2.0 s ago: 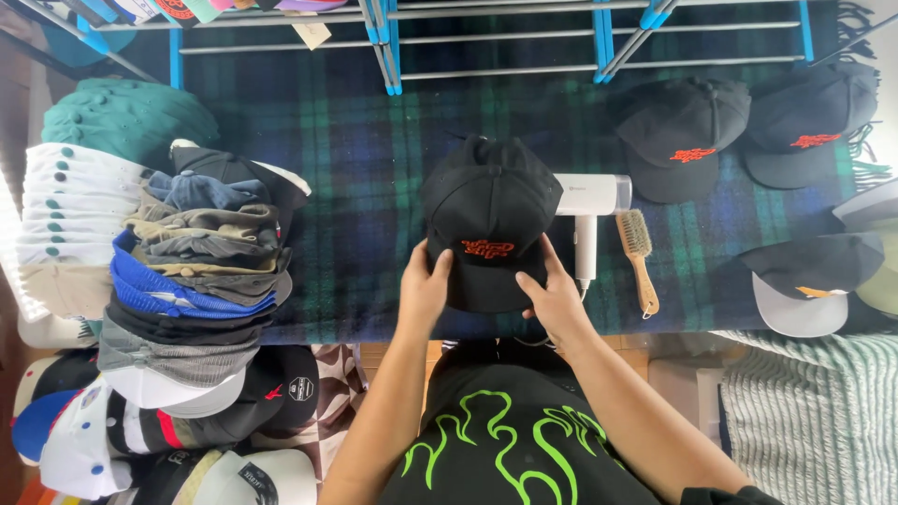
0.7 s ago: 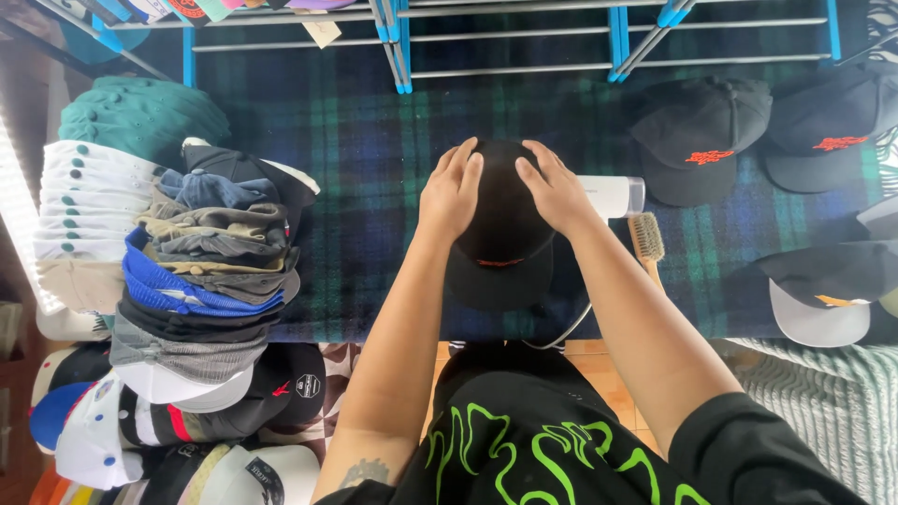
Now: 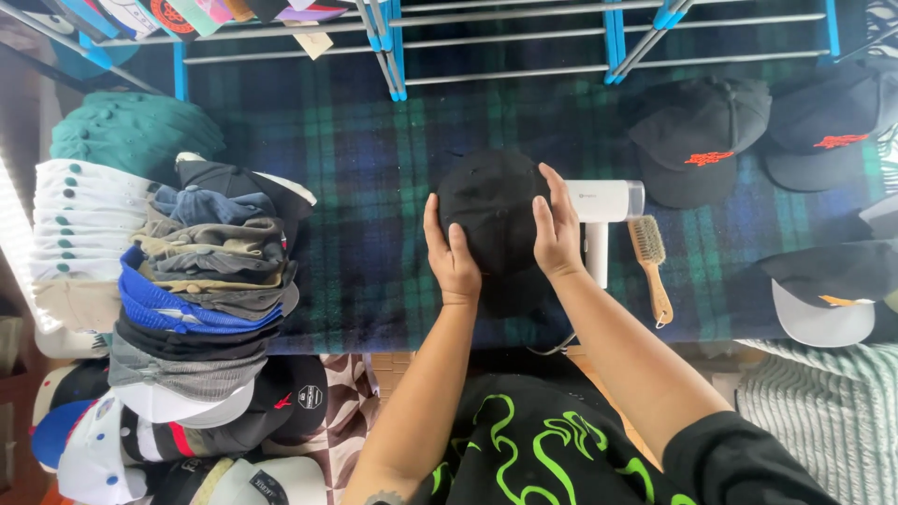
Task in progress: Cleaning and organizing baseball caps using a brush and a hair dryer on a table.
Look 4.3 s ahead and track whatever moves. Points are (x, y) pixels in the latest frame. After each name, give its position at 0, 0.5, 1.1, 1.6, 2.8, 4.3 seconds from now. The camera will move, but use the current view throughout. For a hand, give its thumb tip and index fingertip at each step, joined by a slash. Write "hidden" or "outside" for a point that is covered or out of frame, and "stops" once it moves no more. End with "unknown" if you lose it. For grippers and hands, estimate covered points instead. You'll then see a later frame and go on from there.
wooden brush: (651, 265) (651, 265) (651, 265) (651, 265) (693, 260) (578, 256)
left hand: (453, 228)/(432, 198) (483, 192)/(480, 169) (505, 160)/(504, 146) (451, 167)/(456, 153) (479, 300)/(473, 302) (465, 302)/(448, 307)
right hand: (540, 201)/(541, 169) (523, 192)/(519, 165) (520, 184)/(523, 153) (551, 204)/(555, 177) (664, 281)/(687, 243) (575, 290)/(593, 261)

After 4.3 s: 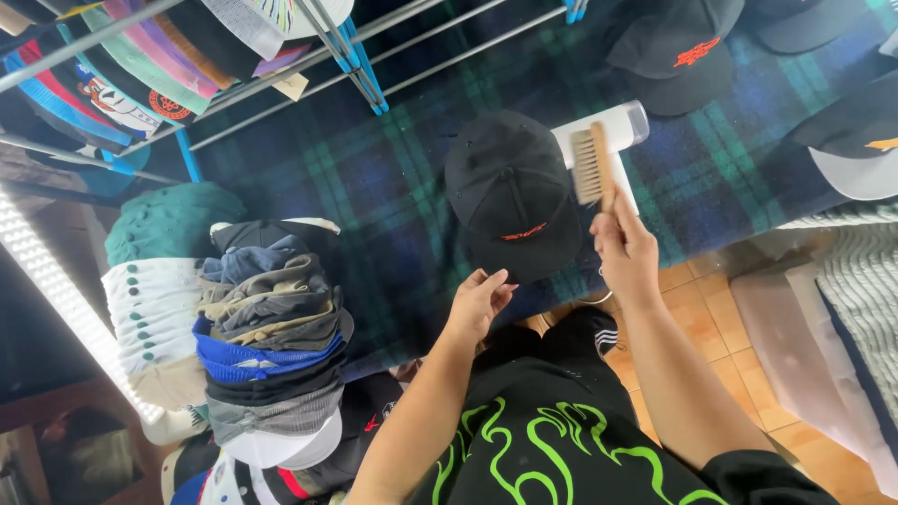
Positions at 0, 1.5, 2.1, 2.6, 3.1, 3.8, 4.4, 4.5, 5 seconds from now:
wooden brush: (598, 180) (550, 102) (550, 94) (509, 71) (450, 135) (447, 209) (414, 226) (443, 257) (426, 155)
left hand: (506, 270)/(492, 281) (481, 239)/(475, 241) (472, 198)/(445, 197) (468, 206)/(447, 201) (474, 218)/(455, 210) (494, 261)/(474, 259) (495, 262)/(478, 263) stops
right hand: (608, 218)/(615, 184) (582, 124)/(569, 107) (581, 111)/(565, 101) (529, 79)/(517, 80) (474, 114)/(460, 117) (448, 178)/(450, 174) (409, 198)/(412, 189) (433, 226)/(448, 222) (435, 179)/(416, 109)

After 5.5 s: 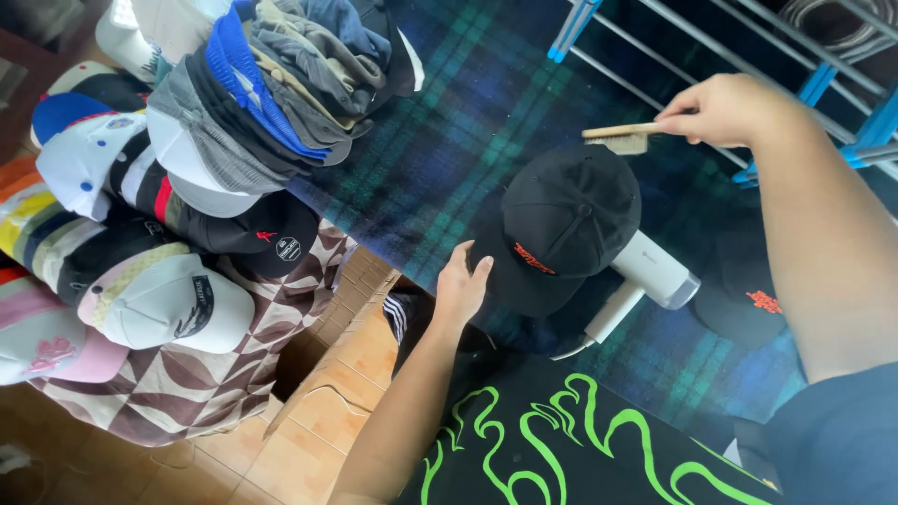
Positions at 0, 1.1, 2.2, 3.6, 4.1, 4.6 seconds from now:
wooden brush: (631, 133) (709, 212) (519, 306) (510, 306) (570, 363) (512, 297)
left hand: (486, 258)/(471, 242) (487, 235)/(483, 235) (469, 229)/(482, 244) (471, 238)/(478, 243) (468, 249)/(476, 252) (491, 303)/(496, 302)
right hand: (658, 124)/(661, 126) (704, 257)/(722, 240) (518, 336)/(528, 319) (497, 339)/(499, 343) (541, 385)/(564, 383) (474, 333)/(474, 321)

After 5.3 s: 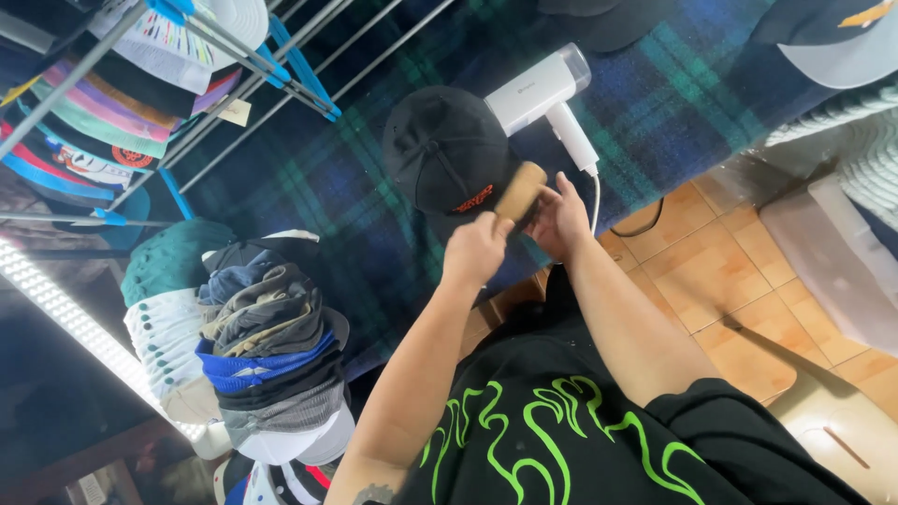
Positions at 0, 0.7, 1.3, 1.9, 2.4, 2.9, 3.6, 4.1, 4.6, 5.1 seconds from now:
black baseball cap with red logo: (450, 163) (448, 159) (450, 158) (448, 161) (453, 166) (449, 167) (449, 170) (451, 167) (462, 138) (462, 138)
wooden brush: (515, 202) (538, 176) (515, 211) (505, 234) (495, 240) (413, 252) (391, 242) (386, 201) (401, 102) (632, 100)
left hand: (512, 222)/(492, 226) (541, 189)/(524, 208) (515, 227)/(497, 242) (502, 261)/(486, 252) (490, 266)/(478, 260) (416, 273)/(412, 275) (397, 263)/(401, 262) (387, 214)/(401, 215) (407, 128)/(402, 122) (643, 134)/(627, 115)
right hand: (559, 176)/(529, 188) (572, 175)/(532, 195) (574, 180)/(529, 182) (544, 178)/(525, 188) (534, 190)/(519, 205) (539, 189)/(519, 204) (537, 191)/(524, 203) (528, 199)/(541, 199) (579, 148)/(570, 156) (657, 73)/(658, 58)

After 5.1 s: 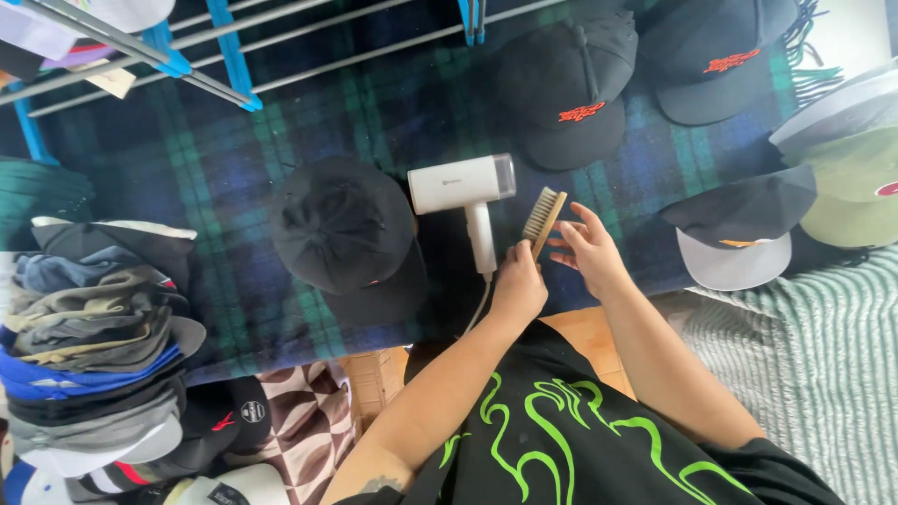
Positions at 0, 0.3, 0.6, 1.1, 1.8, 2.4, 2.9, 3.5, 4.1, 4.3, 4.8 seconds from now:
black baseball cap with red logo: (349, 236) (349, 236) (349, 236) (349, 236) (347, 244) (343, 247) (343, 256) stops
wooden brush: (542, 227) (538, 227) (536, 239) (533, 246) stops
white hair dryer: (467, 195) (467, 195) (465, 194) (480, 183) (456, 200) (479, 213) (489, 221) (469, 194) (378, 173) (341, 153) (326, 170)
left hand: (535, 268)/(529, 245) (537, 266)/(529, 252) (512, 242)/(485, 234) (530, 239)/(507, 236) (325, 228)/(305, 198) (330, 229)/(308, 189) (329, 233)/(310, 192) (312, 223)/(304, 188) (246, 227)/(259, 203) (242, 234)/(259, 209) (252, 248)/(260, 221)
right hand: (564, 224)/(574, 205) (541, 221)/(561, 195) (550, 220)/(555, 204) (500, 224)/(513, 202) (440, 238)/(445, 259) (461, 244)/(470, 248) (466, 249)/(472, 250) (447, 227)/(456, 233) (376, 225)/(404, 187) (346, 215)/(362, 164) (337, 221)/(349, 168)

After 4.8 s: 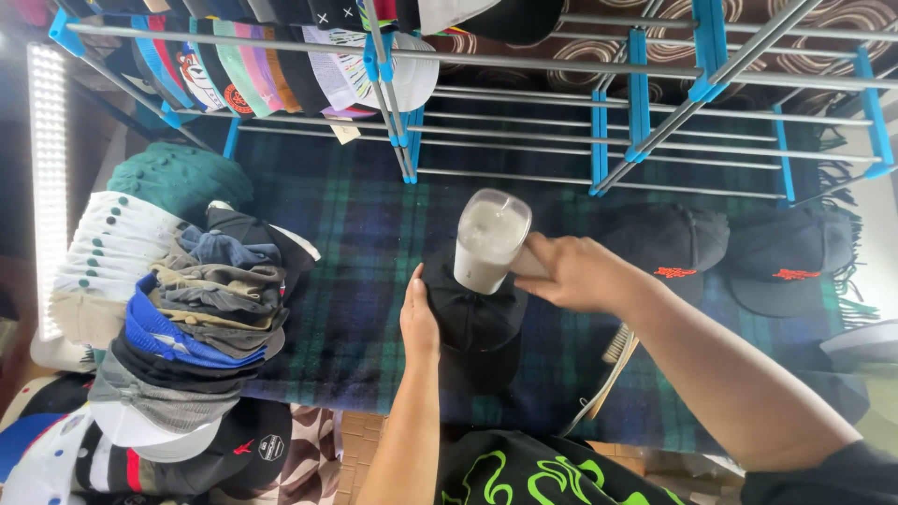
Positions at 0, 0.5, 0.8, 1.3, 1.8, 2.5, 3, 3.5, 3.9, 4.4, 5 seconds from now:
white hair dryer: (495, 245) (480, 217) (463, 232) (426, 221) (374, 250) (415, 198) (509, 197) (586, 277) (579, 278) (583, 304) (576, 353)
left hand: (417, 283)/(423, 265) (416, 283)/(421, 266) (416, 283)/(420, 267) (416, 289)/(417, 277) (427, 315)/(418, 309) (428, 335)/(419, 330) (421, 333)/(415, 329) (424, 333)/(417, 327) (422, 337)/(416, 326) (433, 345)/(418, 326) (445, 360)/(430, 336)
right hand: (518, 285)/(529, 250) (494, 258)/(515, 227) (484, 272)/(503, 234) (450, 250)/(467, 221) (396, 263)/(411, 247) (419, 196)/(435, 180) (533, 199)/(549, 213) (602, 295)/(600, 289) (590, 299)/(588, 294) (587, 329)/(587, 322) (567, 378)/(567, 372)

